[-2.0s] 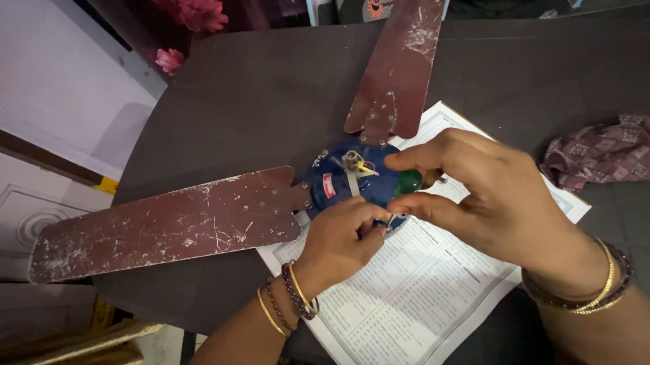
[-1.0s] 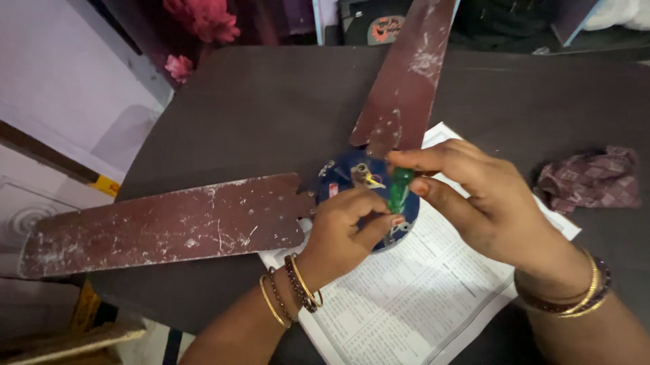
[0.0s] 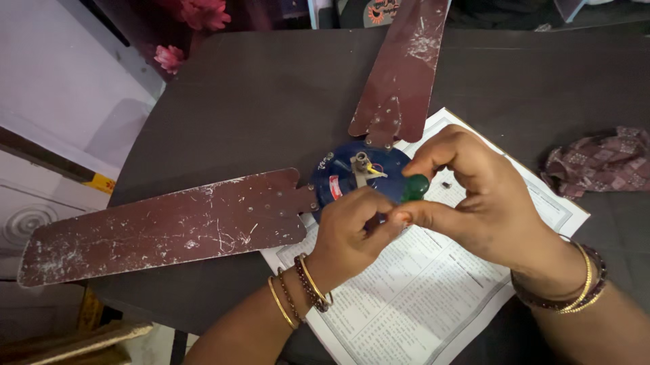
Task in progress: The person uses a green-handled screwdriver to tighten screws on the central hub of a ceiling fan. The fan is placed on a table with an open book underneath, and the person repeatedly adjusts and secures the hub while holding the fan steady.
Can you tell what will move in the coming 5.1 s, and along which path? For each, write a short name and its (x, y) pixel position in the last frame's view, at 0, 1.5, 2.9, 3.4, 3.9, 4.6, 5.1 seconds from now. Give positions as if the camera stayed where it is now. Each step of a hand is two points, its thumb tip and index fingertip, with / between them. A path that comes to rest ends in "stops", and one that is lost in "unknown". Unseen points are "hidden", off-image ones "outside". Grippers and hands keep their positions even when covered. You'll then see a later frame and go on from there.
left hand: (409, 222)/(389, 218) (402, 223)/(398, 216) (406, 223)/(405, 215) (412, 229)/(401, 220) (415, 230)/(400, 223) stops
right hand: (397, 218)/(409, 175) (423, 203)/(397, 178) (409, 205)/(412, 165) (423, 202)/(410, 166) (414, 210)/(400, 171) (422, 208)/(402, 180) (427, 208)/(397, 187)

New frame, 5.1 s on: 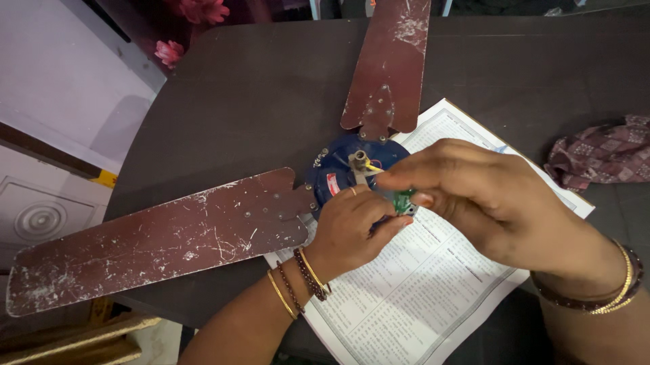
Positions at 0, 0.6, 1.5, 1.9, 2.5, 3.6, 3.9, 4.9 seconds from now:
green-handled screwdriver: (402, 202) (415, 192) (404, 196) (402, 191) (404, 185) (432, 185) (409, 192) (402, 201)
left hand: (410, 225)/(391, 220) (407, 224)/(398, 215) (404, 222)/(387, 214) (402, 222)/(389, 215) (401, 220)/(394, 210) (406, 221)/(401, 210) (398, 218)/(397, 210) (399, 222)/(400, 220)
right hand: (419, 204)/(388, 184) (397, 201)/(424, 165) (405, 215)/(405, 179) (396, 216)/(381, 155) (390, 208)/(406, 166) (391, 203)/(434, 175) (431, 192)/(402, 160) (422, 204)/(384, 178)

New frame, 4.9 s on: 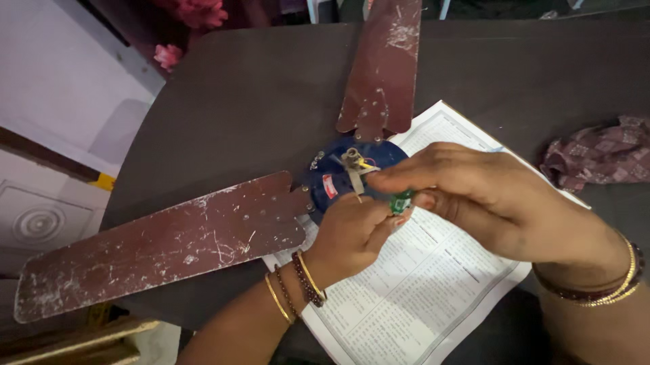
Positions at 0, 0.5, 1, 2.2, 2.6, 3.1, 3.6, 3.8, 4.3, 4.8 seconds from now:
green-handled screwdriver: (400, 203) (412, 202) (398, 218) (401, 207) (386, 215) (311, 225) (324, 203) (374, 162) (395, 65) (422, 97)
ceiling fan with blue hub and maroon blades: (355, 184) (360, 187) (358, 188) (360, 190) (350, 199) (327, 210) (338, 201) (337, 201) (358, 196) (354, 190)
left hand: (398, 224)/(399, 222) (401, 236)/(401, 219) (395, 232)/(392, 226) (394, 242)/(394, 236) (372, 255)/(374, 245) (318, 256)/(332, 214) (304, 233)/(310, 221) (299, 192)/(303, 174) (375, 207)/(356, 160) (365, 201)/(353, 159)
right hand: (419, 206)/(381, 180) (393, 217)/(421, 182) (412, 224)/(375, 207) (406, 207)/(402, 174) (389, 218)/(402, 183) (310, 237)/(272, 204) (327, 210)/(332, 181) (394, 173)/(417, 133) (396, 39)/outside (464, 31)/(450, 53)

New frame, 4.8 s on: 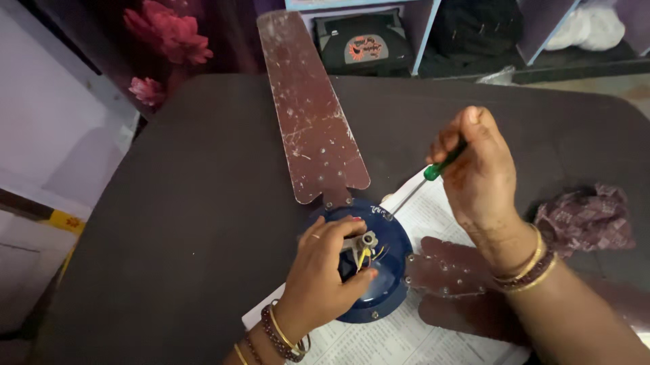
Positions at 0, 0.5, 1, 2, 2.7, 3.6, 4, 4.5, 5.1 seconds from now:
green-handled screwdriver: (433, 172) (428, 185) (426, 191) (421, 199) (420, 180) (413, 190) (438, 182) (484, 275) (454, 337)
left hand: (370, 273)/(358, 228) (373, 271)/(362, 231) (373, 270)/(361, 233) (382, 271)/(364, 230) (379, 262)/(358, 227) (378, 266)/(364, 229) (377, 263)/(363, 231) (376, 267)/(362, 234) (406, 321)/(406, 277)
right hand: (474, 114)/(460, 132) (466, 125)/(452, 157) (466, 132)/(451, 166) (456, 129)/(456, 177) (459, 106)/(436, 149) (432, 101)/(445, 152) (488, 100)/(480, 152) (598, 196)/(559, 235) (570, 334)/(550, 318)

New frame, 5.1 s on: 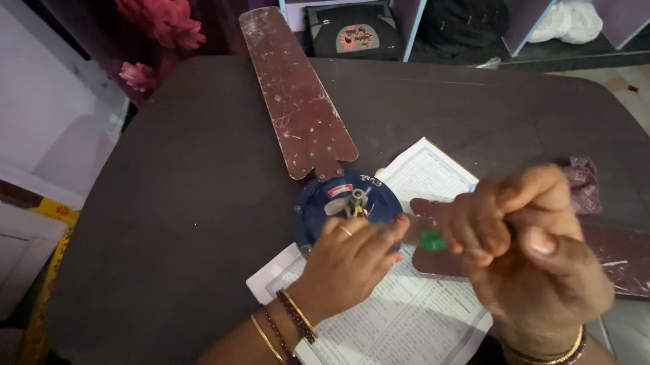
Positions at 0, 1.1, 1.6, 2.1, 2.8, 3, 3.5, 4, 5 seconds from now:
green-handled screwdriver: (435, 240) (454, 197) (448, 198) (446, 195) (449, 191) (451, 189) (441, 193) (437, 184) (436, 184)
left hand: (395, 260)/(396, 223) (370, 223)/(357, 181) (369, 223)/(357, 184) stops
right hand: (522, 225)/(508, 215) (525, 131)/(511, 184) (498, 141)/(491, 178) (490, 135)/(477, 169) (491, 137)/(469, 165) (488, 142)/(469, 160) (483, 173)/(463, 155) (452, 155)/(455, 142) (443, 170)/(439, 142)

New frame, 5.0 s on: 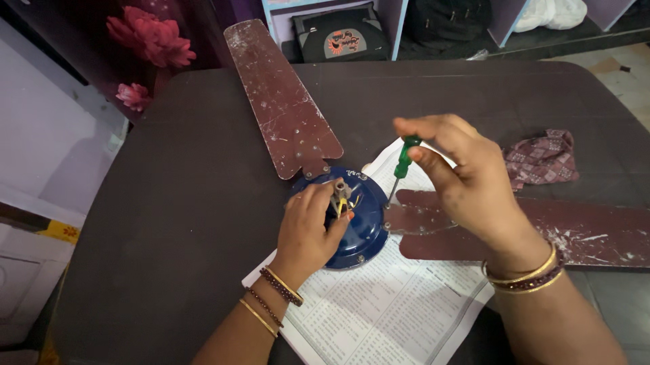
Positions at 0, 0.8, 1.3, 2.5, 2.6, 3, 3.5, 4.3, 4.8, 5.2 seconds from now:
green-handled screwdriver: (402, 167) (411, 175) (403, 180) (394, 172) (389, 168) (397, 169) (404, 169) (399, 163) (464, 129) (439, 145)
left hand: (352, 214)/(337, 180) (351, 215)/(338, 180) (350, 215)/(336, 181) (349, 213)/(336, 182) (347, 210)/(335, 181) (348, 211)/(333, 184) (347, 211)/(333, 183) (349, 210)/(335, 181) (356, 207)/(321, 177) (349, 214)/(327, 183)
right hand: (408, 154)/(400, 127) (397, 147)/(414, 146) (399, 169)/(417, 160) (391, 160)/(390, 135) (387, 160)/(393, 137) (395, 155)/(397, 132) (409, 158)/(400, 137) (390, 144)/(404, 121) (493, 108)/(512, 90) (435, 146)/(445, 121)

